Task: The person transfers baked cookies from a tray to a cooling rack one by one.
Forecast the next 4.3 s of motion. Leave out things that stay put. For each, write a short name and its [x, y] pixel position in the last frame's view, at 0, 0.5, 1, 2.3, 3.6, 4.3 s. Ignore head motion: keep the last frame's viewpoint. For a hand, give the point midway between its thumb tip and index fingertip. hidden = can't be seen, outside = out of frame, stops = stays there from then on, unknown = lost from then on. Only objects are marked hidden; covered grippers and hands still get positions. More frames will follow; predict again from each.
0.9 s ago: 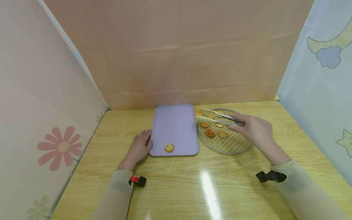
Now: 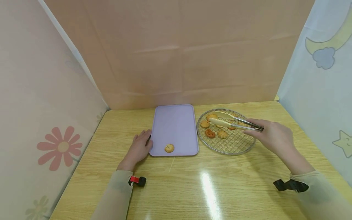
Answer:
metal tongs with yellow tips: [235, 122] [243, 124] [251, 127] [263, 135] [264, 136] [251, 129]
golden flower-shaped cookie: [213, 116] [221, 119] [228, 122] [237, 131] [239, 135] [239, 135]
right hand: [250, 127] [259, 130] [269, 133] [283, 138] [283, 140] [267, 133]

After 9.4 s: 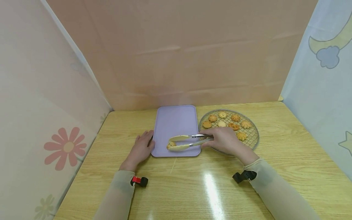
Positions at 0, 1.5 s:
metal tongs with yellow tips: [190, 141] [198, 132]
round chocolate chip cookie: [171, 145] [176, 134]
right hand: [203, 141] [211, 133]

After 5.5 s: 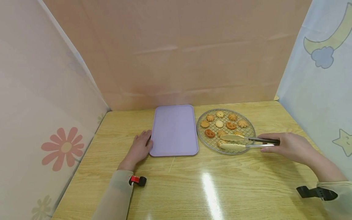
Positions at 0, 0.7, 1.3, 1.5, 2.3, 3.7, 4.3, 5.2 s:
metal tongs with yellow tips: [248, 142] [248, 137] [251, 128] [255, 127] [267, 121] [273, 121] stops
right hand: [265, 145] [265, 140] [269, 134] [272, 132] [284, 128] [286, 134] stops

